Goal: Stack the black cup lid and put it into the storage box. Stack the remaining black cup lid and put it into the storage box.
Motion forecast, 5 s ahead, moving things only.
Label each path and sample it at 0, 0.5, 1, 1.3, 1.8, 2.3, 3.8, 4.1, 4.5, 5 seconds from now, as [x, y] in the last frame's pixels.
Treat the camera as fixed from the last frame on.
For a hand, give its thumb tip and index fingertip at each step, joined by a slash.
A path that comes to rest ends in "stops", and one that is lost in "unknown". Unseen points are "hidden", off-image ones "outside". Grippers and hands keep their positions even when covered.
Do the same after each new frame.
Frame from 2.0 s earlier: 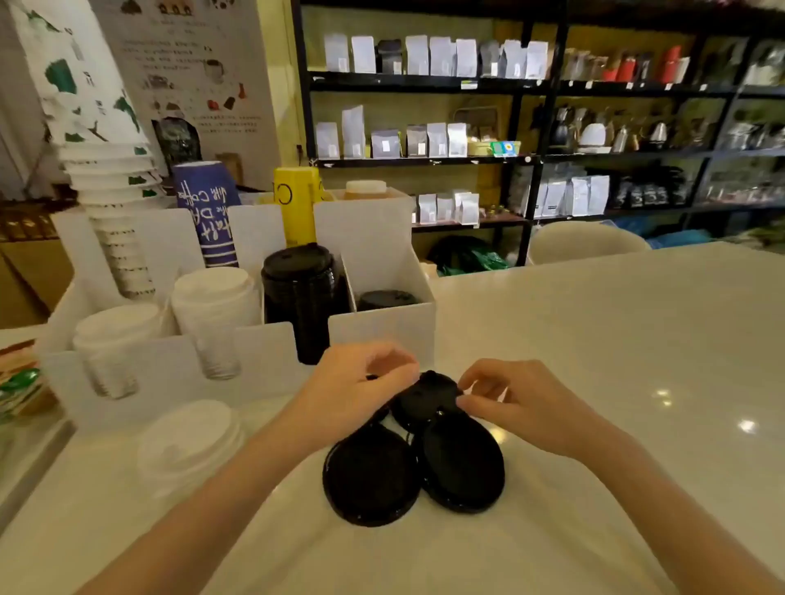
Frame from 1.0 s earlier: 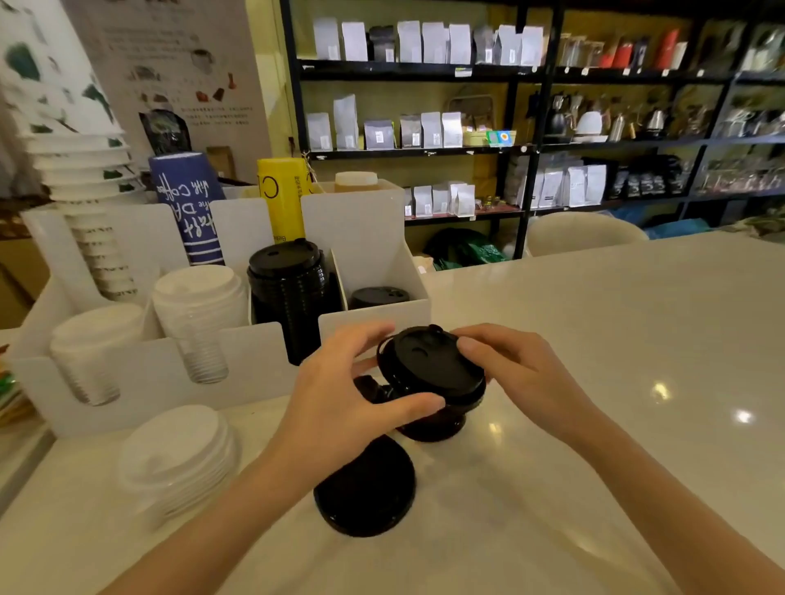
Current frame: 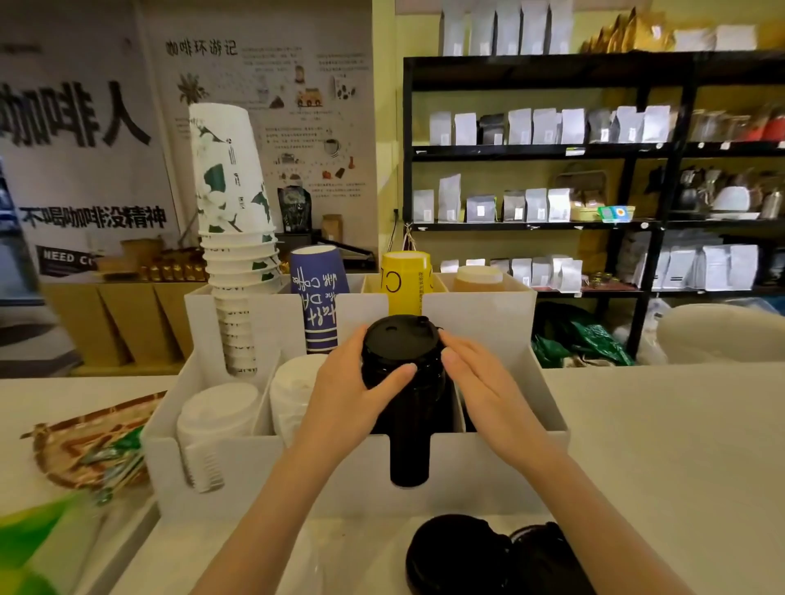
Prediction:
black cup lid: [402, 339] [403, 353] [402, 350] [402, 352] [404, 356] [405, 358] [405, 379] hidden hidden hidden
black cup lid: [456, 556] [456, 556] [456, 556] [456, 556] [456, 556] [456, 556] [461, 469] [435, 358] [410, 334] [404, 349]
left hand: [417, 361]/[399, 323] [412, 366]/[398, 341] [407, 358]/[400, 335] [408, 361]/[390, 334] [406, 366]/[384, 330] [407, 368]/[387, 336] [481, 513]/[446, 439] [437, 388]/[410, 323] [405, 357]/[388, 316] [409, 359]/[387, 323]
right hand: [443, 346]/[429, 319] [441, 355]/[426, 336] [433, 362]/[417, 347] [430, 364]/[416, 345] [440, 360]/[423, 367] [449, 361]/[434, 341] [511, 414]/[470, 423] [487, 331]/[457, 304] [455, 331]/[430, 307] [448, 338]/[432, 318]

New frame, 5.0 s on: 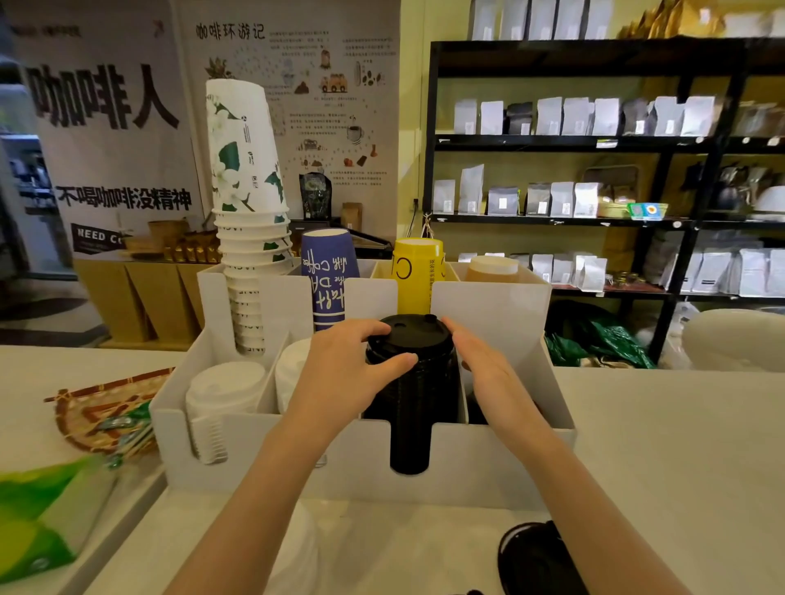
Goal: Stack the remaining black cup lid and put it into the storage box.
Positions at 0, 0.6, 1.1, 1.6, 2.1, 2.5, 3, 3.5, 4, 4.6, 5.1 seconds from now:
black cup lid: [540, 563] [540, 563] [540, 563] [540, 563] [540, 563] [558, 571] [564, 490] [449, 326] [405, 317] [407, 330] [407, 333]
left hand: [414, 345]/[393, 309] [416, 350]/[389, 313] [416, 350]/[399, 319] [429, 351]/[411, 310] outside/[544, 487] outside/[536, 566] [606, 565]/[566, 467] [441, 358]/[416, 304] [396, 336]/[373, 295] [406, 351]/[383, 311] [412, 354]/[398, 315]
right hand: [455, 327]/[440, 306] [451, 332]/[428, 317] [449, 336]/[428, 322] [474, 332]/[463, 306] [637, 492]/[597, 474] [606, 527]/[579, 558] [649, 456]/[584, 445] [527, 307]/[489, 289] [455, 317]/[426, 304] [454, 323]/[426, 314] [455, 330]/[432, 328]

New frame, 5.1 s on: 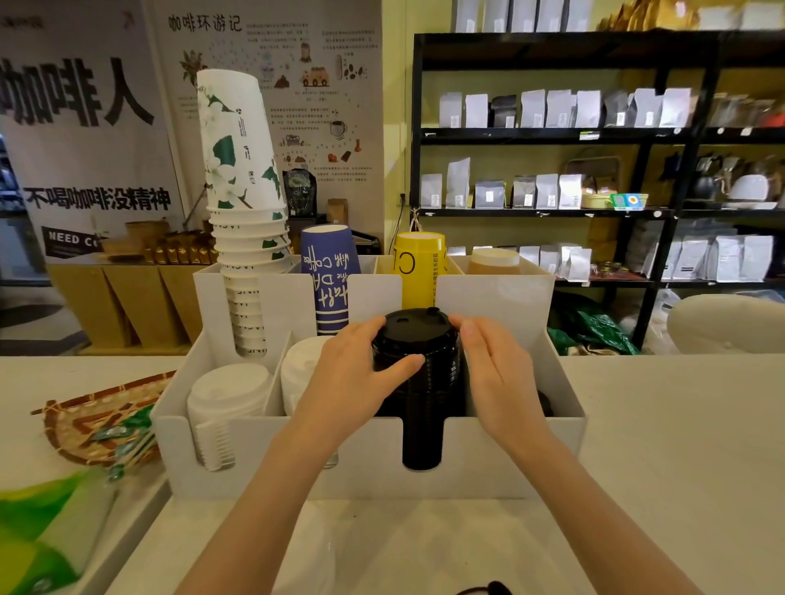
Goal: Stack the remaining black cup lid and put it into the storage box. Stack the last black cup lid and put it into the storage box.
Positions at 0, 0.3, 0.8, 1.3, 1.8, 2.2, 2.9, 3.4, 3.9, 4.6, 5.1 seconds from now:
black cup lid: [486, 590] [486, 590] [486, 590] outside [492, 583] [464, 449] [415, 306] [413, 320] [415, 325] stops
left hand: [423, 349]/[406, 310] [425, 354]/[398, 309] [510, 550]/[470, 435] outside outside/[491, 576] [500, 585]/[457, 444] [411, 327]/[394, 285] [403, 328]/[387, 300] [421, 348]/[380, 295] [430, 374]/[399, 295] [439, 375]/[399, 304]
right hand: [465, 324]/[442, 322] [467, 335]/[453, 306] [548, 478]/[522, 437] [532, 562]/outside [560, 535]/[505, 547] [548, 409]/[486, 404] [464, 295]/[439, 289] [465, 301]/[432, 306] [470, 303]/[450, 290] [467, 306]/[444, 320] [464, 312]/[440, 329]

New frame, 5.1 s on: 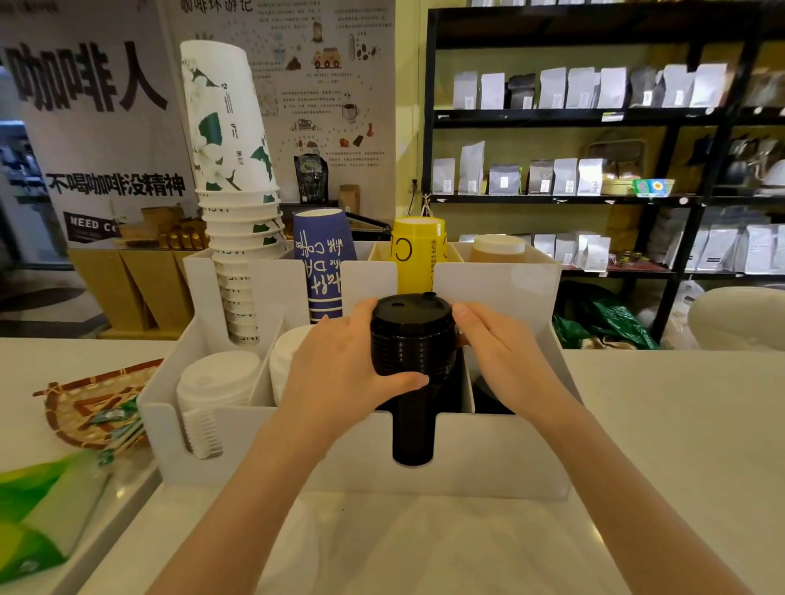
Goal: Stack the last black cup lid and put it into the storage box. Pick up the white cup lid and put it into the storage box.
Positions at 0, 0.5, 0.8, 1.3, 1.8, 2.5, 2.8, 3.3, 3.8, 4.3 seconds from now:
stack of white cup lids: [294, 552] [294, 552] [294, 552] [294, 552] [294, 552] [268, 549] [219, 467] [204, 332] [217, 353] [217, 358]
left hand: [431, 368]/[392, 292] [434, 368]/[391, 300] [423, 373]/[391, 297] [417, 374]/[364, 275] [264, 496]/[228, 403] outside/[233, 483] [226, 546]/[169, 420] [210, 364]/[166, 295] [223, 377]/[197, 336] [227, 381]/[205, 333]
right hand: [460, 303]/[436, 320] [449, 308]/[426, 302] [448, 310]/[431, 309] [454, 308]/[456, 270] [358, 396]/[340, 381] [301, 512]/[280, 524] [274, 431]/[248, 423] [226, 301]/[229, 284] [229, 326]/[233, 332] [225, 346]/[243, 353]

